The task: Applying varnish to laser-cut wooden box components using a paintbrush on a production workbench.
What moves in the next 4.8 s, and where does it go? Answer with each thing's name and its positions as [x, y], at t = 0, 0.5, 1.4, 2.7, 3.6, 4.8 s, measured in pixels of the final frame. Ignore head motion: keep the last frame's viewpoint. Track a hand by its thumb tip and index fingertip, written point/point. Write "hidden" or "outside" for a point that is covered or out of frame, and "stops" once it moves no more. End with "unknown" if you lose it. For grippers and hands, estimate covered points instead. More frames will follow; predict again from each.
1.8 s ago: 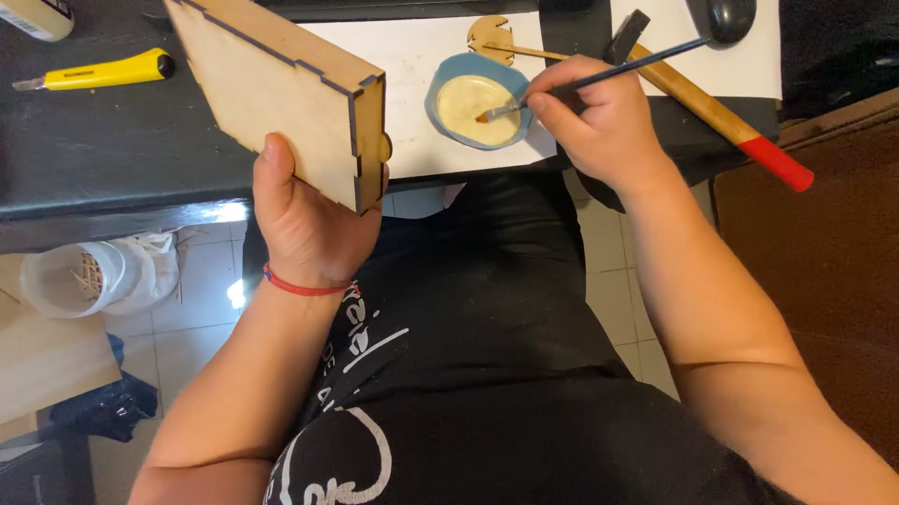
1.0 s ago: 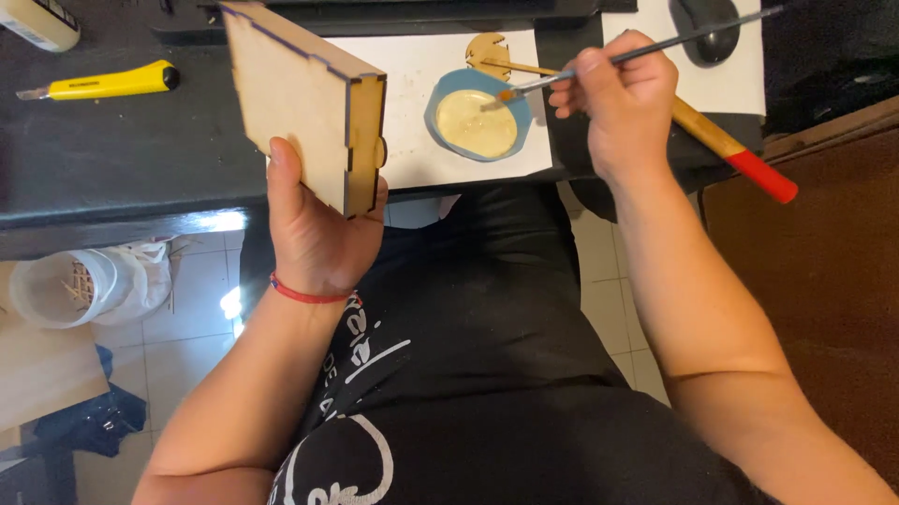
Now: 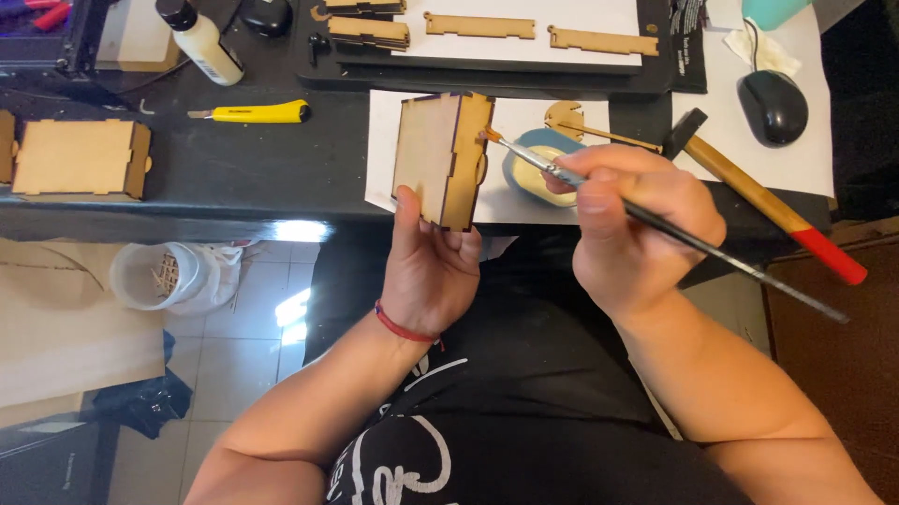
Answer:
laser-cut wooden box: [441, 160] [437, 160] [441, 174] [441, 170] [431, 165] [416, 158]
black-handled paintbrush: [639, 213] [588, 245] [659, 247] [669, 311] [670, 296] [632, 220]
right hand: [597, 186]/[580, 183] [545, 210]/[557, 211] [554, 214]/[569, 223] [517, 274]/[565, 315] [544, 251]/[551, 272] [533, 166]/[539, 164]

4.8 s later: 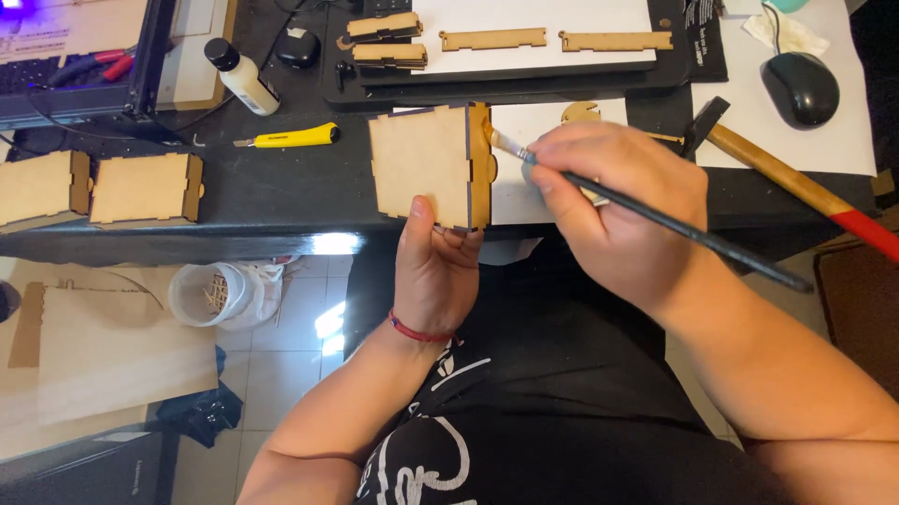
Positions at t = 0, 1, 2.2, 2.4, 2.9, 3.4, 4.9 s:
laser-cut wooden box: [433, 166] [447, 169] [429, 153] [429, 152] [424, 151] stops
black-handled paintbrush: [632, 205] [660, 268] [629, 278] [629, 279] [669, 246] [636, 272] [690, 233]
left hand: [417, 199]/[447, 177] [425, 199]/[456, 171] [401, 185]/[440, 149] [400, 185]/[439, 148] [394, 181]/[436, 152] [389, 183]/[443, 154] [394, 188]/[431, 149]
right hand: [535, 162]/[540, 159] [538, 236]/[544, 223] [537, 253]/[535, 231] [539, 254]/[535, 235] [583, 251]/[574, 235] [520, 258]/[506, 249] [533, 209]/[535, 201]

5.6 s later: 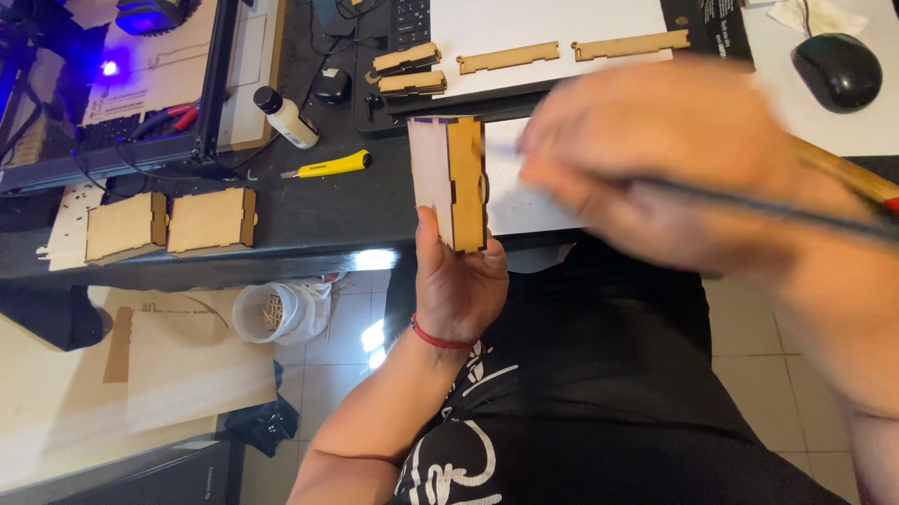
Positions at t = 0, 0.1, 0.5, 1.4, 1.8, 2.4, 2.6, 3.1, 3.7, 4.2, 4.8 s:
laser-cut wooden box: [449, 182] [449, 183] [459, 184] [455, 184] [450, 184] [455, 183] [456, 177] [467, 179] [472, 178] [486, 190] [455, 181]
black-handled paintbrush: [681, 189] [686, 202] [703, 155] [725, 218] [723, 250] [692, 289] [700, 258] [692, 266] [679, 253] [739, 150] outside
left hand: [425, 210]/[463, 176] [426, 212]/[460, 173] [444, 216]/[470, 175] [442, 221]/[466, 177] [443, 224]/[461, 177] [436, 217]/[465, 164] [432, 210]/[470, 170] [441, 215]/[476, 175] [446, 211]/[478, 172] [457, 220]/[485, 178] [424, 208]/[467, 175]
right hand: [526, 171]/[538, 176] [547, 220]/[546, 215] [555, 160]/[570, 171] [580, 205]/[578, 189] [584, 254]/[574, 237] [581, 267]/[579, 257] [618, 254]/[606, 243] [605, 251]/[594, 240] [581, 257]/[571, 253] [665, 129]/[657, 135] outside/[892, 19]

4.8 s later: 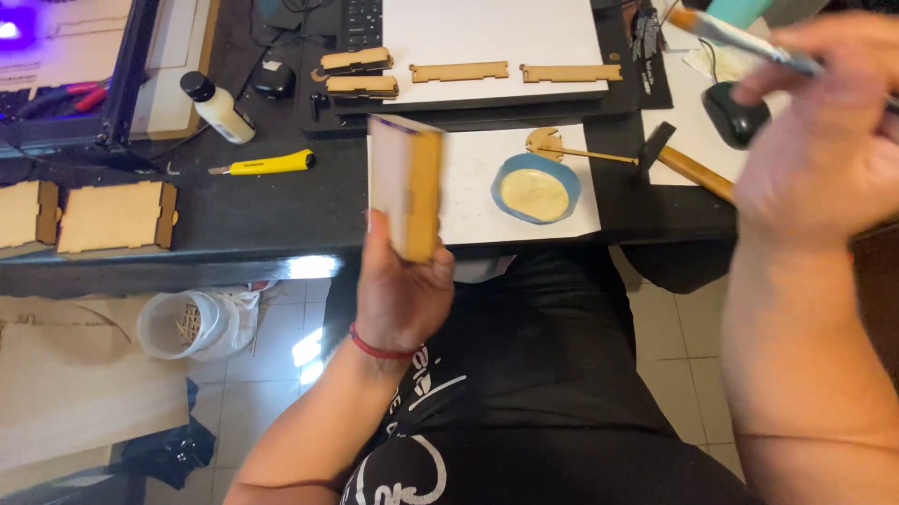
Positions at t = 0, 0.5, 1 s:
laser-cut wooden box: [407, 187] [334, 166] [378, 148]
black-handled paintbrush: [822, 70] [690, 187] [666, 163]
left hand: [375, 213]/[419, 182] [327, 200]/[316, 157] [363, 168]/[364, 143]
right hand: [838, 64]/[790, 71] [688, 183]/[674, 174] [647, 146]/[628, 152]

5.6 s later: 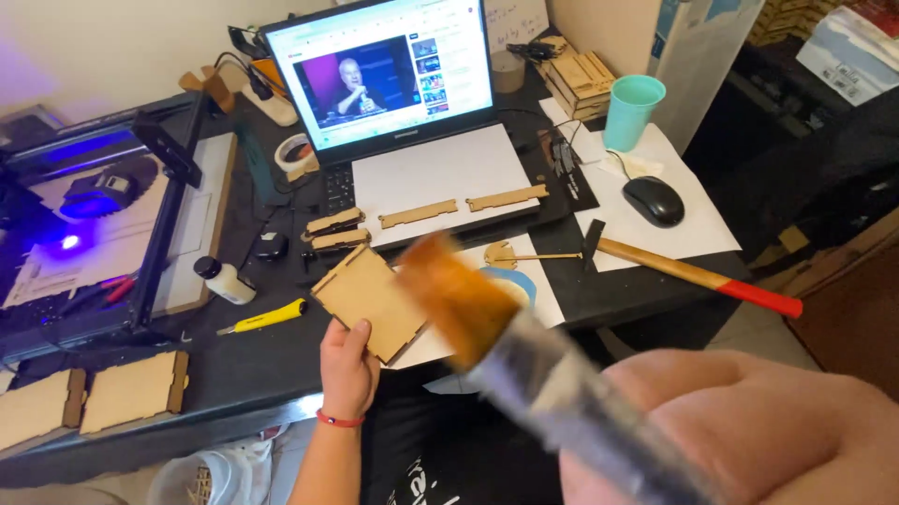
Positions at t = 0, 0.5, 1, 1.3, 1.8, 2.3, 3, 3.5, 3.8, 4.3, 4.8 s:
black-handled paintbrush: hidden [625, 301] [570, 291] [554, 275] [539, 275] [568, 266] [573, 270] [557, 278] [536, 274] [531, 270] [570, 286]

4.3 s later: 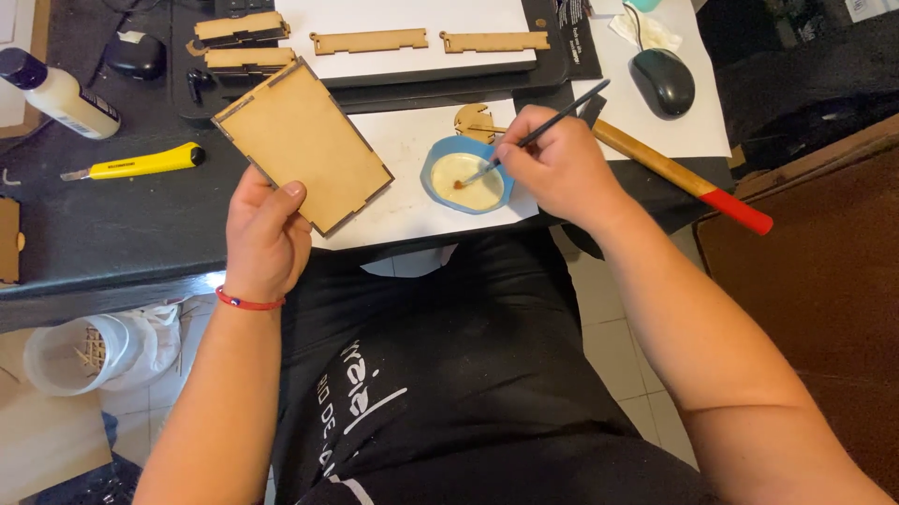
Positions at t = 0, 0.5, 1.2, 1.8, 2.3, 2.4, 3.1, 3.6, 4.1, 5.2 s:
laser-cut wooden box: [302, 146] [302, 145] [335, 162] [374, 175] [380, 175] [379, 175] [379, 182] [390, 181] [393, 193] [397, 204]
black-handled paintbrush: [531, 136] [571, 164] [576, 130] [444, 276] [453, 271] [442, 275] [472, 247] [467, 275] [510, 269] [535, 285]
left hand: [300, 181]/[296, 139] [299, 180]/[296, 140] [338, 199]/[335, 166] [387, 233]/[381, 193] [398, 233]/[390, 197] [398, 230]/[388, 195] [402, 233]/[389, 203] [410, 244]/[396, 208] [407, 250]/[398, 208] [411, 255]/[401, 214]
right hand: [506, 155]/[502, 156] [541, 163]/[538, 172] [572, 115]/[573, 132] [412, 282]/[414, 268] [402, 243]/[409, 245] [392, 257]/[402, 254] [417, 222]/[432, 228] [414, 265]/[435, 262] [462, 251]/[489, 254] [508, 235]/[507, 224]

